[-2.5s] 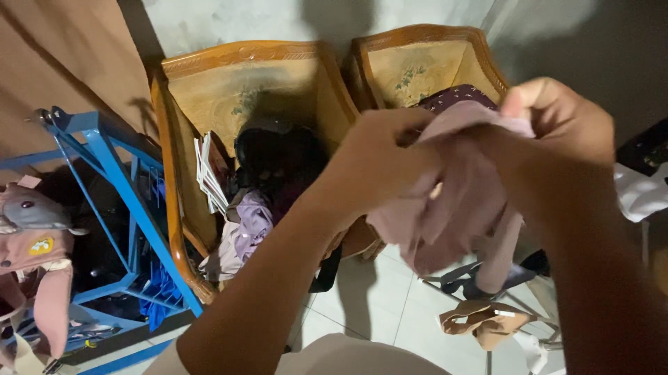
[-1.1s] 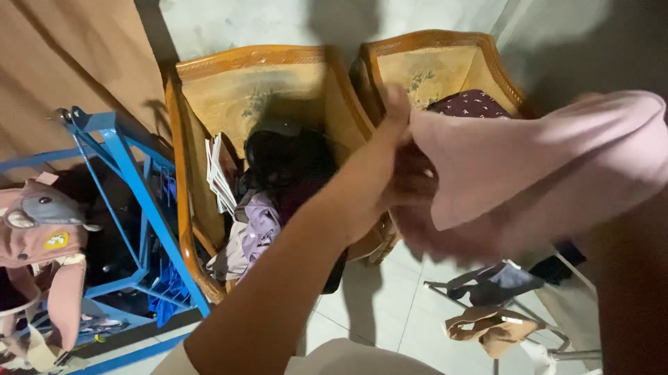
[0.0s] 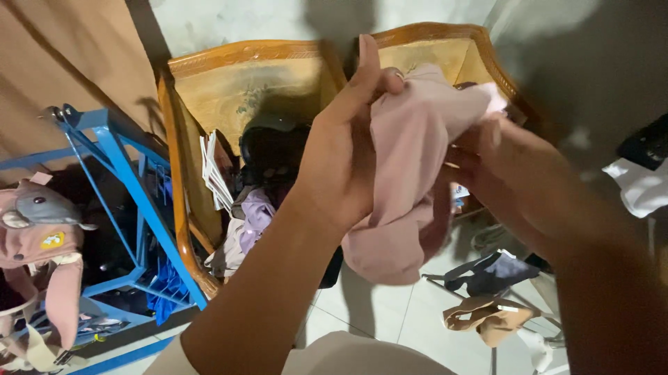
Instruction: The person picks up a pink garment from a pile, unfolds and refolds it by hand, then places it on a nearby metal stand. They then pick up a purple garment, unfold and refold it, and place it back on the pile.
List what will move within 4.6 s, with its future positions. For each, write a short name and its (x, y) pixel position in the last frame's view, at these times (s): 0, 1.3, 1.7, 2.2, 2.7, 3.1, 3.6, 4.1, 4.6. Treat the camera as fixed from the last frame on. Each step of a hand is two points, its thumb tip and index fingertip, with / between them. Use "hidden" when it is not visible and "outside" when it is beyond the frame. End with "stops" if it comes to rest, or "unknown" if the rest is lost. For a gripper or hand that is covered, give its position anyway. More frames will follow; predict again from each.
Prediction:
pink underwear: (409, 177) (427, 183) (436, 171) (437, 199) (470, 202) (506, 208) (452, 175) (437, 196) (470, 188)
left hand: (364, 42)/(394, 97) (424, 120)/(435, 88) (437, 119)/(443, 64) (437, 112)/(451, 144) (498, 128)/(494, 96) (534, 158)/(555, 87) (433, 117)/(443, 101) (430, 134)/(409, 80) (412, 104)/(410, 133)
right hand: (475, 131)/(426, 119) (483, 138)/(468, 151) (513, 97)/(453, 99) (468, 141)/(452, 124) (483, 224)/(472, 213) (580, 154)/(499, 184) (550, 128)/(521, 128) (510, 132)/(447, 124) (595, 112)/(552, 123)

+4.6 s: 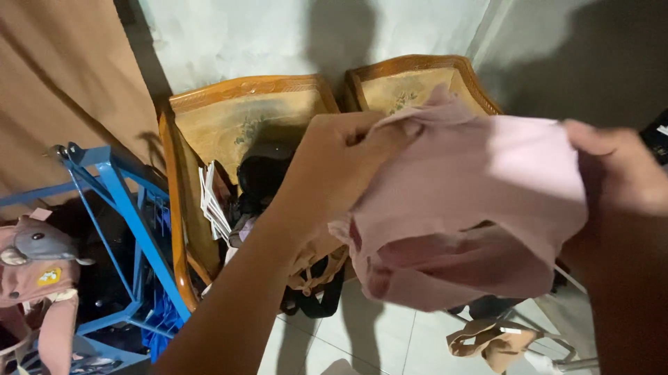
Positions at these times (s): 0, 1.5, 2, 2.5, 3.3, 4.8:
pink underwear: (464, 203) (487, 197) (447, 202) (424, 196) (397, 224) (426, 229)
left hand: (407, 126)/(406, 153) (359, 110)/(381, 110) (389, 132)/(400, 81) (409, 128)/(412, 81) (432, 168)/(440, 162) (424, 153)/(441, 134)
right hand: (574, 130)/(536, 141) (632, 142)/(622, 154) (537, 146)/(539, 183) (462, 144)/(442, 165) (450, 175)/(449, 133) (512, 137)/(472, 137)

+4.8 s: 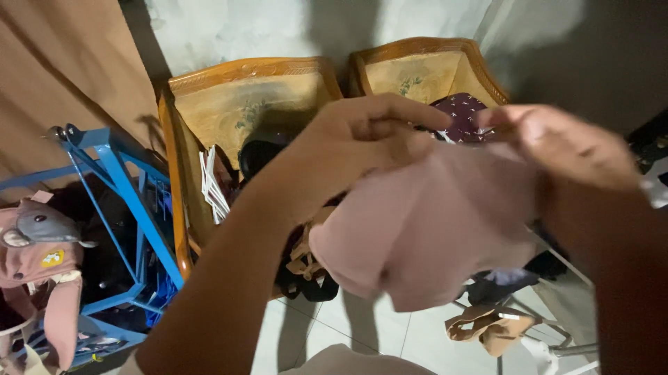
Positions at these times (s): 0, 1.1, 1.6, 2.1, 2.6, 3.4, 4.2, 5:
pink underwear: (428, 224) (394, 231) (430, 205) (389, 246) (411, 204) (421, 196) (428, 185) (417, 238)
left hand: (426, 146)/(445, 125) (421, 152)/(427, 145) (394, 128)/(406, 140) (425, 155)/(435, 138) (420, 158)/(424, 130) (400, 132)/(414, 119) (395, 154)/(395, 121) (422, 164)/(435, 137)
right hand: (521, 128)/(479, 128) (462, 166)/(463, 185) (545, 140)/(546, 169) (421, 167)/(429, 175) (472, 163)/(448, 153) (541, 119)/(513, 167) (513, 153)/(492, 146) (475, 184)/(450, 171)

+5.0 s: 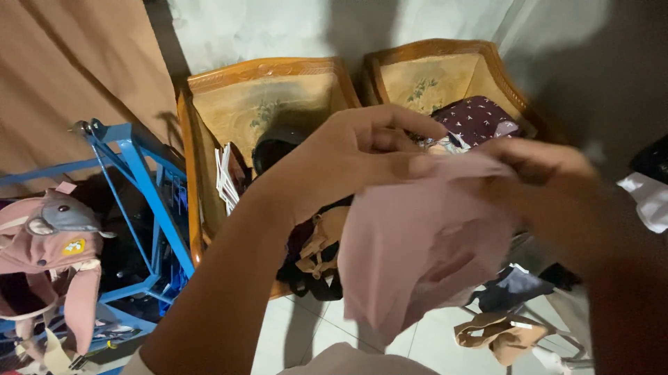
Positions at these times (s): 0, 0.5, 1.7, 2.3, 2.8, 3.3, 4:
pink underwear: (423, 240) (384, 233) (432, 229) (452, 242) (410, 267) (424, 248) (499, 207)
left hand: (430, 165)/(444, 138) (431, 164)/(448, 145) (425, 179)/(438, 156) (443, 195)/(411, 191) (459, 177)/(447, 184) (464, 187)/(474, 191) (416, 159)/(415, 160)
right hand: (483, 187)/(458, 174) (464, 223)/(429, 170) (527, 165)/(489, 170) (552, 167)/(511, 168) (484, 196)/(467, 201) (459, 235)/(439, 234) (655, 145)/(626, 149)

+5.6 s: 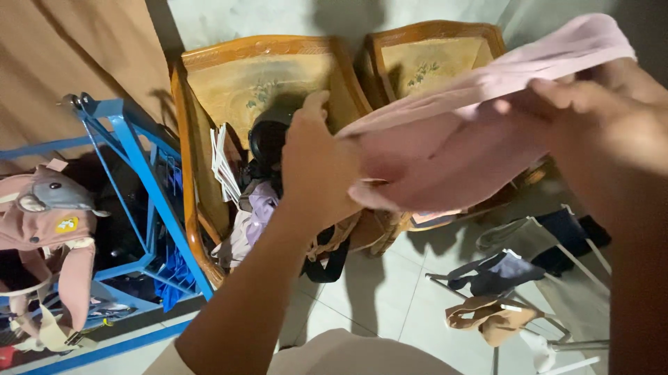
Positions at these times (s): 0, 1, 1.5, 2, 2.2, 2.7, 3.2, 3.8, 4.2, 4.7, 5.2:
pink underwear: (470, 135) (460, 158) (437, 168) (393, 161) (394, 161) (402, 166) (409, 151) (405, 234) (458, 186) (439, 210) (472, 188)
left hand: (343, 146)/(328, 96) (342, 152)/(344, 154) (350, 106)/(367, 98) (402, 79)/(428, 70) (386, 66)/(408, 65) (291, 124)/(314, 112) (372, 90)/(387, 83) (396, 144)/(421, 121) (440, 158)/(442, 127) (459, 153)/(484, 150) (431, 181)/(460, 144)
right hand: (536, 83)/(532, 65) (570, 118)/(549, 104) (573, 138)/(528, 129) (419, 210)/(408, 198) (420, 229)/(406, 228) (549, 180)/(532, 188) (487, 227)/(483, 198) (449, 159)/(449, 143) (515, 112)/(503, 125) (485, 161)/(498, 117) (507, 148)/(525, 148)

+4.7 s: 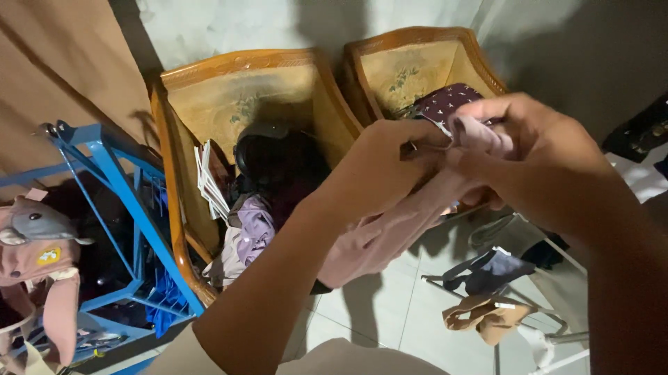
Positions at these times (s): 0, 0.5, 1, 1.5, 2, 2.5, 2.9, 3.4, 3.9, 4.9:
pink underwear: (412, 214) (443, 190) (453, 185) (407, 161) (410, 166) (405, 175) (417, 182) (412, 197) (416, 194) (438, 195)
left hand: (427, 157)/(450, 152) (404, 185)/(429, 148) (305, 140)/(337, 133) (298, 100)/(319, 98) (312, 121)/(329, 117) (309, 130)/(316, 126) (294, 148)/(323, 137) (295, 148)/(332, 139) (328, 125)/(342, 133) (385, 197)/(357, 183)
right hand: (450, 163)/(460, 121) (472, 150)/(488, 148) (604, 97)/(589, 87) (553, 136)/(536, 141) (538, 140)/(518, 134) (534, 159)/(506, 136) (553, 158)/(527, 146) (562, 185)/(509, 155) (552, 182)/(516, 158) (510, 180)/(496, 158)

